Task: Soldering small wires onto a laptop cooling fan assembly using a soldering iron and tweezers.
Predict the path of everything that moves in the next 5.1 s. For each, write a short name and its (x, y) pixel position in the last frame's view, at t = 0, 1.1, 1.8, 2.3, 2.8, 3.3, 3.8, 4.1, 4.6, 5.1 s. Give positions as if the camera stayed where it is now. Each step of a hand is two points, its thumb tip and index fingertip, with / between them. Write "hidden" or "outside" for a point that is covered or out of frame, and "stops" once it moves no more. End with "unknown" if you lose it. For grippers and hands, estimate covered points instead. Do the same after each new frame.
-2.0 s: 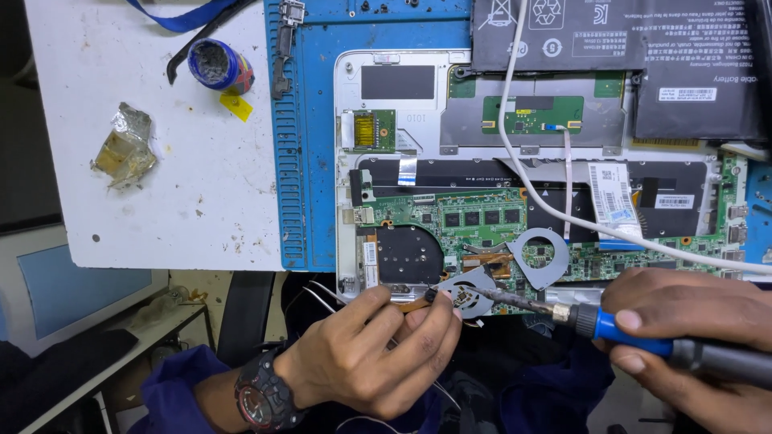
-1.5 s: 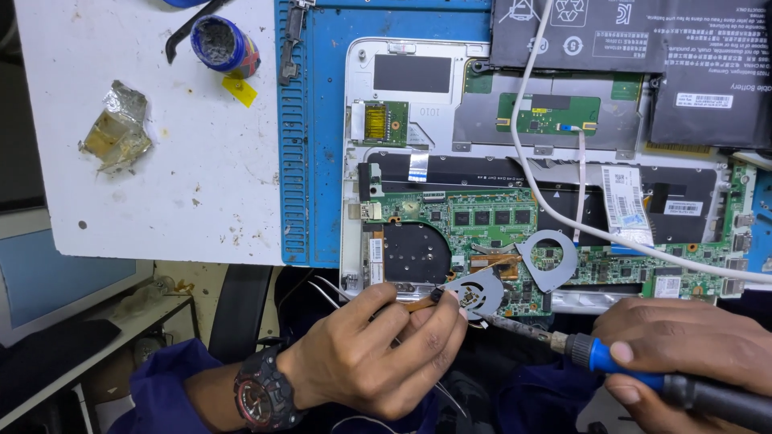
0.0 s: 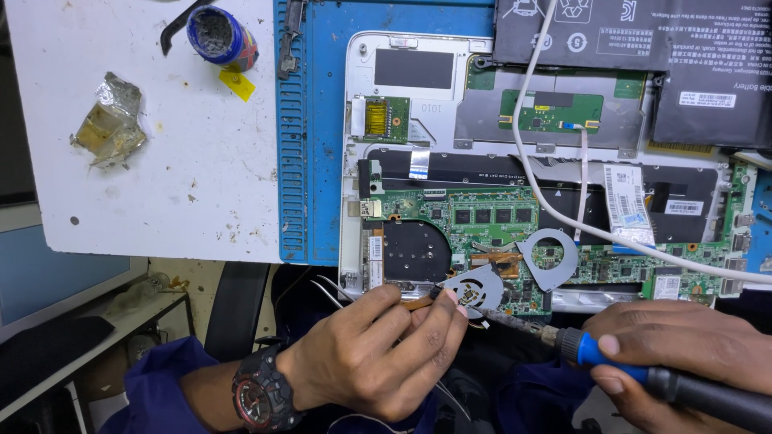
blue and black soldering iron: (649, 377) (634, 367) (633, 367) (638, 371) (632, 367) (660, 376) (655, 373) (729, 365) (737, 340) (749, 352)
metal tweezers: (391, 341) (389, 342) (387, 342) (389, 342) (388, 343) (387, 344) (386, 344) (388, 350) (394, 360) (395, 351)
left hand: (461, 319)/(465, 313) (457, 324)/(459, 311) (457, 325)/(459, 310) (460, 327)/(459, 310) (453, 317)/(458, 309) (452, 321)/(457, 313) (456, 322)/(454, 312) (464, 328)/(462, 323) (471, 343)/(471, 332) (475, 339)/(475, 321)
right hand: (601, 375)/(596, 333) (590, 359)/(585, 322) (585, 362)/(582, 318) (593, 367)/(586, 324) (585, 360)/(581, 321) (607, 364)/(606, 325) (603, 360)/(604, 322) (676, 352)/(670, 319) (688, 346)/(684, 303) (697, 346)/(691, 317)

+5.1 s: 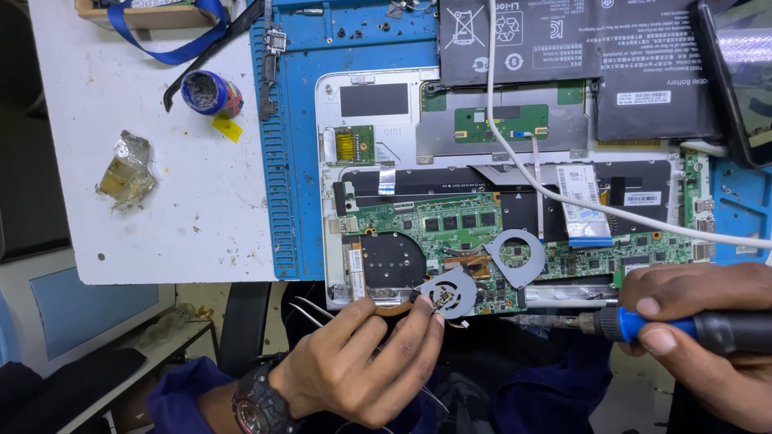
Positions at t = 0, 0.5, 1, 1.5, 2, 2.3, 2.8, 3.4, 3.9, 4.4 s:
blue and black soldering iron: (697, 330) (706, 329) (704, 340) (675, 360) (633, 359) (632, 361) (667, 334) (649, 329) (606, 324) (681, 286)
metal tweezers: (367, 350) (364, 346) (364, 345) (359, 343) (353, 339) (351, 338) (374, 349) (389, 358) (376, 357) (384, 351)
grey fan plate with motor hub and wires: (450, 293) (444, 291) (443, 289) (436, 289) (427, 287) (425, 287) (436, 292) (451, 294) (441, 290) (447, 291)
left hand: (438, 335)/(440, 319) (437, 324)/(434, 315) (433, 321)/(435, 313) (407, 313)/(432, 311) (401, 313)/(419, 309) (398, 308)/(418, 311) (422, 311)/(437, 299) (439, 317)/(437, 302) (411, 309)/(425, 306) (428, 305)/(447, 292)
right hand: (653, 329)/(643, 301) (661, 333)/(643, 294) (657, 344)/(644, 300) (631, 360)/(620, 315) (592, 355)/(589, 316) (595, 363)/(587, 317) (629, 334)/(622, 303) (589, 327)/(586, 305) (547, 318)/(559, 306) (623, 280)/(628, 267)

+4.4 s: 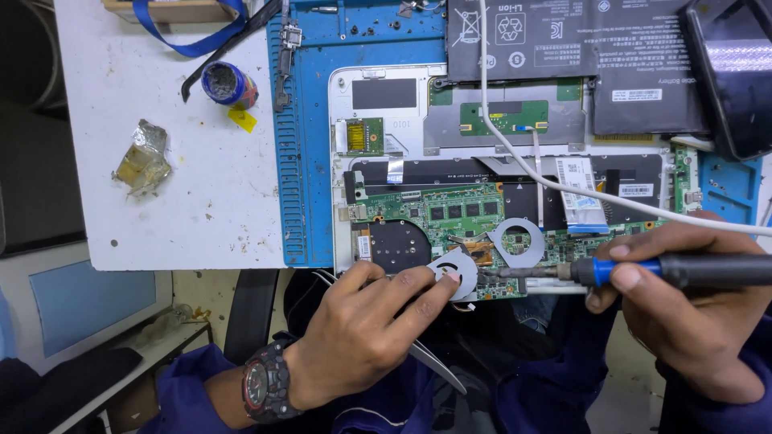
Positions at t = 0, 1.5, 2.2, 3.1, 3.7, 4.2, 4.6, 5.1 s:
blue and black soldering iron: (669, 270) (511, 280) stops
metal tweezers: (392, 332) (412, 337) (411, 335) (382, 335) (382, 335) (381, 331) (380, 330) (382, 324)
left hand: (434, 288)/(452, 276) (447, 294)/(451, 289) (441, 297)/(450, 287) (430, 303)/(442, 289) (435, 303)/(442, 292) (439, 303)/(440, 290) (441, 307)/(436, 291) (437, 301)/(445, 289)
right hand: (616, 266)/(621, 254) (474, 301)/(479, 250) (472, 299)/(476, 248) (462, 298)/(472, 245) (465, 296)/(472, 244) (464, 296)/(470, 246) (462, 301)/(469, 243) (463, 302)/(472, 244)

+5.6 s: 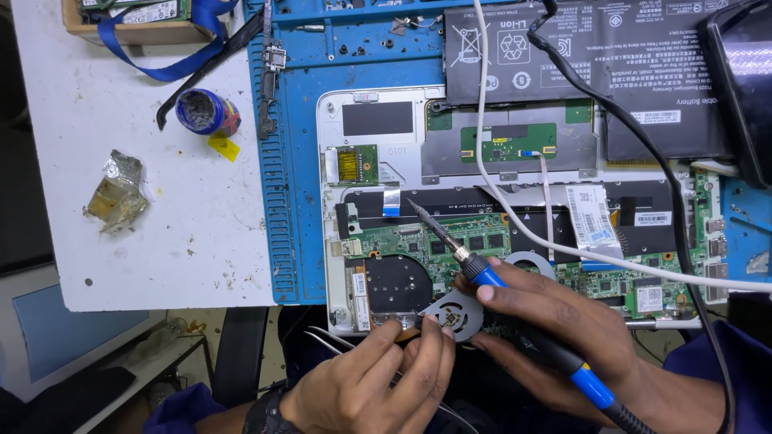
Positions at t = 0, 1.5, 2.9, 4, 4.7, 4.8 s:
blue and black soldering iron: (525, 325) (635, 380) (587, 384) (586, 390) (575, 385) (573, 385)
metal tweezers: (391, 377) (378, 378) (370, 377) stops
grey fan plate with motor hub and wires: (456, 316) (442, 319) (436, 319) stops
left hand: (445, 362)/(452, 336) (430, 351)/(439, 343) (421, 351)/(433, 339) (417, 358)/(428, 338) (429, 358)/(427, 337) (426, 355)/(427, 337)
right hand: (477, 343)/(487, 290) (571, 364)/(580, 319) (513, 366)/(531, 346) (516, 361)/(536, 347) (506, 364)/(524, 345) (500, 361)/(522, 347)

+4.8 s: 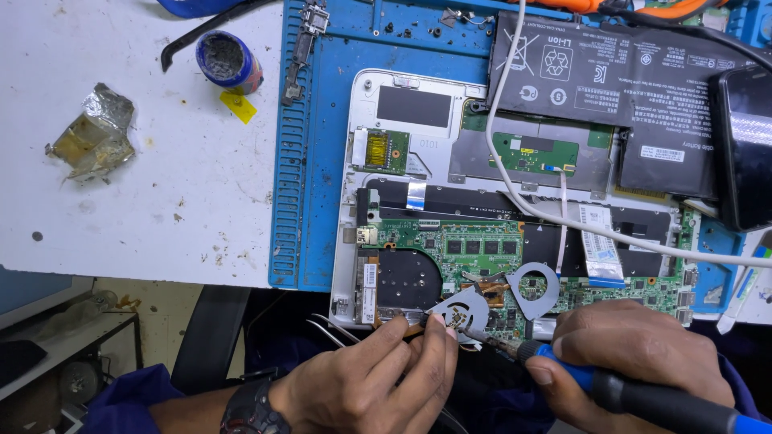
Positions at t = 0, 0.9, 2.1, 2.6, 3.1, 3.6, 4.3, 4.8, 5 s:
blue and black soldering iron: (606, 388) (641, 392) (718, 385) (715, 390) (714, 391) (716, 392) (707, 390) (710, 390) (702, 387)
metal tweezers: (386, 370) (391, 372) (416, 410) (412, 414) (415, 414) (415, 413) (411, 411) (361, 421) (396, 418)
grey fan plate with motor hub and wires: (462, 313) (465, 316) (486, 323) stops
left hand: (454, 350)/(453, 332) (455, 339)/(458, 339) (452, 414)/(459, 407) (437, 412)/(438, 406) (443, 394)/(448, 395) (445, 399)/(441, 401) (442, 400)/(443, 399) outside (479, 386)/(478, 375)
right hand: (530, 361)/(554, 348) (564, 368)/(585, 353) (647, 381)/(663, 346) (639, 384)/(657, 352) (638, 384)/(660, 352) (639, 385)/(659, 353) (632, 385)/(650, 351) (634, 383)/(653, 351) (630, 380)/(650, 345)

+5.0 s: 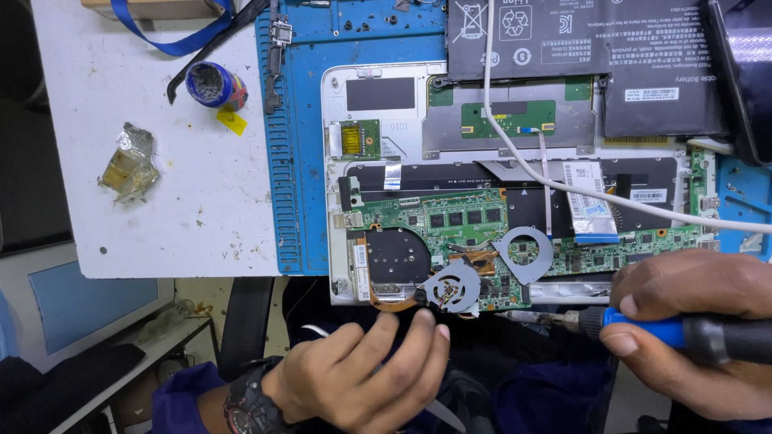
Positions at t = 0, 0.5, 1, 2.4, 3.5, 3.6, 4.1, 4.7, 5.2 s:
blue and black soldering iron: (688, 335) (683, 331) (643, 329) (631, 329) (610, 315) (609, 315) (620, 316) (634, 291) (588, 334)
metal tweezers: (368, 376) (395, 348) (398, 353) (404, 355) (404, 352) (404, 352) (405, 353) (416, 416) (447, 379)
left hand: (447, 346)/(446, 336) (443, 317)/(448, 309) (429, 323)/(440, 300) (429, 312)/(438, 300) (427, 308)/(437, 300) (430, 307)/(437, 301) (431, 312)/(437, 300) (505, 389)/(488, 306) (462, 317)/(490, 301)
right hand: (615, 335)/(630, 297) (610, 330)/(625, 295) (579, 337)/(584, 297) (561, 327)/(573, 300) (542, 313)/(546, 295) (540, 313)/(545, 294) (549, 315)/(551, 294) (572, 308)/(546, 277) (516, 325)/(543, 311)

